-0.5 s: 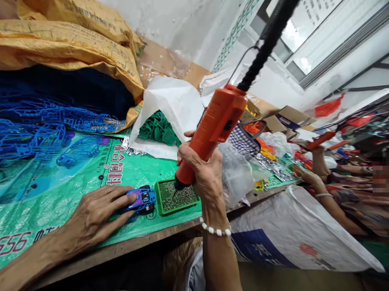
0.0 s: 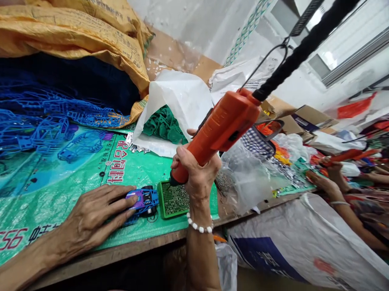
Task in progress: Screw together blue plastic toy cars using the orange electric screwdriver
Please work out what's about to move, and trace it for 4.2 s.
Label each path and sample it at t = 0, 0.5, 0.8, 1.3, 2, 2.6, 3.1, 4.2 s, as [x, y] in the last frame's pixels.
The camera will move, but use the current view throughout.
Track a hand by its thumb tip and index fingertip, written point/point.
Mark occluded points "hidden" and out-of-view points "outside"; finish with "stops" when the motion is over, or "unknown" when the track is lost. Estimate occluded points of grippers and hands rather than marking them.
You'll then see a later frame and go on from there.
orange electric screwdriver: [215, 136] [216, 137] [213, 138] [210, 137] [215, 101] [202, 99] [199, 102] [222, 125]
left hand: [127, 210]/[138, 200] [124, 211]/[138, 200] [127, 211]/[138, 200] [127, 211]/[138, 200] [134, 208]/[140, 199] [135, 208]/[139, 199] [136, 207]/[139, 199] [130, 208]/[139, 199]
right hand: [177, 147]/[189, 132] [174, 152]/[178, 149] [172, 151]/[180, 150] [169, 151]/[183, 139] [161, 133]/[172, 117] [145, 128]/[165, 115] [144, 133]/[161, 122] [176, 141]/[191, 130]

